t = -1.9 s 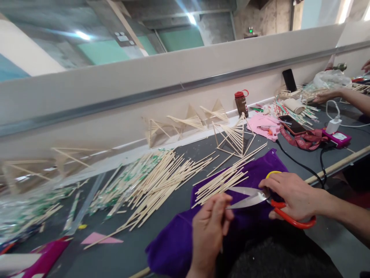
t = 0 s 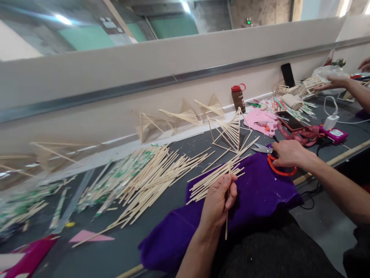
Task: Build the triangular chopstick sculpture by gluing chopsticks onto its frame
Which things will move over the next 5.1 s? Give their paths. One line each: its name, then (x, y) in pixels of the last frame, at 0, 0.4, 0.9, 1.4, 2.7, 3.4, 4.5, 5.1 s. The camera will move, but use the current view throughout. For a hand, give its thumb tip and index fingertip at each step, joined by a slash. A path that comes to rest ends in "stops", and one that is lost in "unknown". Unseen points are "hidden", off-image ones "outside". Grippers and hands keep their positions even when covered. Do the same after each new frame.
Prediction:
scissors with red and yellow handles: (273, 152) (255, 139) stops
single wooden chopstick: (228, 201) (237, 179) (225, 214) (239, 212) (224, 162) (224, 122) (217, 133) (216, 133)
left hand: (234, 174)/(237, 180) (243, 179)/(247, 177) (247, 205)/(251, 218) (249, 207)/(252, 220) (214, 140)/(215, 136) (208, 103)/(208, 100) (228, 141)/(228, 143) (229, 143)/(228, 145)
right hand: (274, 160)/(276, 152) (256, 163)/(258, 164) (246, 204)/(260, 213) (246, 204)/(262, 218) (235, 157)/(231, 157) (226, 128)/(227, 131) (225, 131)/(225, 133) (224, 132)/(224, 135)

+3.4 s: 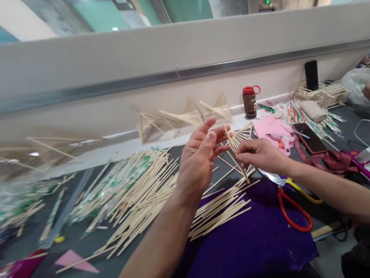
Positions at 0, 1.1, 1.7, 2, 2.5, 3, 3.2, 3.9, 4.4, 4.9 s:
single wooden chopstick: (236, 154) (225, 151) stops
left hand: (218, 132)/(218, 123) (237, 164)/(237, 162) (238, 165)/(236, 165) (238, 165)/(237, 166) (239, 166)/(237, 166) (239, 166)/(238, 167) (238, 168)/(239, 167) (239, 166)/(238, 167) stops
right hand: (238, 160)/(238, 163) (235, 151)/(234, 152) (233, 151)/(233, 153) (234, 152)/(234, 154) (233, 152)/(233, 154) (230, 159)/(232, 159) (230, 160)/(232, 160) (233, 156)/(234, 159) (232, 156)/(232, 156) (233, 159)/(234, 160)

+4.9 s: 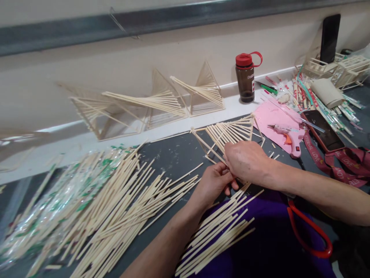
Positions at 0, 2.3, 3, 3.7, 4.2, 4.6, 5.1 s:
left hand: (239, 175)/(238, 177) (239, 171)/(236, 176) (240, 171)/(237, 176) (238, 168)/(235, 172) (245, 176)/(240, 174) (245, 175)/(241, 175) (218, 145)/(218, 148)
right hand: (229, 165)/(230, 165) (208, 127)/(203, 133) (204, 128)/(200, 133) (206, 128)/(203, 134) (206, 129)/(201, 134) (207, 128)/(203, 134) (204, 129)/(204, 135)

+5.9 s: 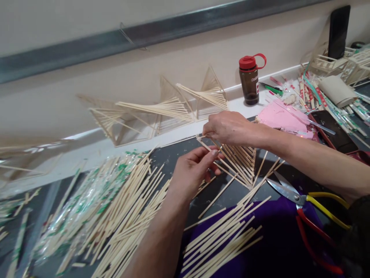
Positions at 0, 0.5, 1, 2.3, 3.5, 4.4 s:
single wooden chopstick: (223, 163) (223, 164) (222, 163) (208, 164) stops
triangular chopstick sculpture frame: (239, 158) (239, 158) (239, 158) (228, 158) stops
left hand: (221, 150)/(220, 151) (215, 148)/(218, 145) (204, 143)/(197, 134) (200, 132)/(201, 127) (220, 152)/(220, 152) (217, 149)/(218, 152)
right hand: (212, 135)/(211, 140) (211, 136)/(210, 140) (210, 134)/(210, 139) (232, 141)/(237, 144) (240, 152)/(240, 151) (239, 152)/(239, 148)

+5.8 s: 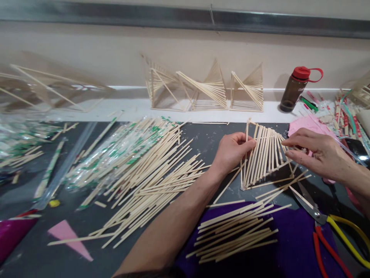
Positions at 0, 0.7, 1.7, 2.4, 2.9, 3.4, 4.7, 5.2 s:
left hand: (257, 143)/(254, 146) (255, 143)/(253, 145) (257, 142)/(253, 146) (258, 146)/(253, 148) (262, 150)/(255, 150) (260, 145)/(257, 147) (261, 247)/(264, 222) (260, 243)/(262, 226)
right hand: (288, 153)/(281, 148) (288, 153)/(281, 148) (288, 153)/(282, 149) (288, 153)/(282, 148) (269, 136)/(263, 133) (267, 130)/(266, 133) (289, 199)/(285, 197) (283, 192)/(281, 192)

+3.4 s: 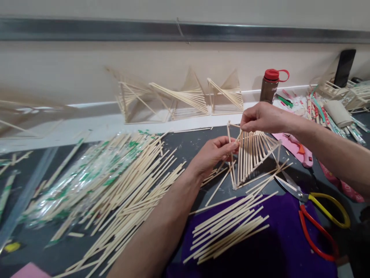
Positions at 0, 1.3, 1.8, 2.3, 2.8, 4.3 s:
pair of wooden chopsticks: hidden hidden hidden hidden (227, 204) (229, 190)
left hand: (241, 143)/(239, 145) (254, 235)/(255, 213) (253, 232)/(254, 217) (223, 202)/(225, 196) (224, 200)/(228, 196) (223, 178)/(230, 172)
right hand: (245, 128)/(245, 132) (275, 188)/(272, 186) (270, 183)/(268, 184) (269, 180)/(268, 181) (250, 205)/(245, 204) (224, 198)/(218, 211)

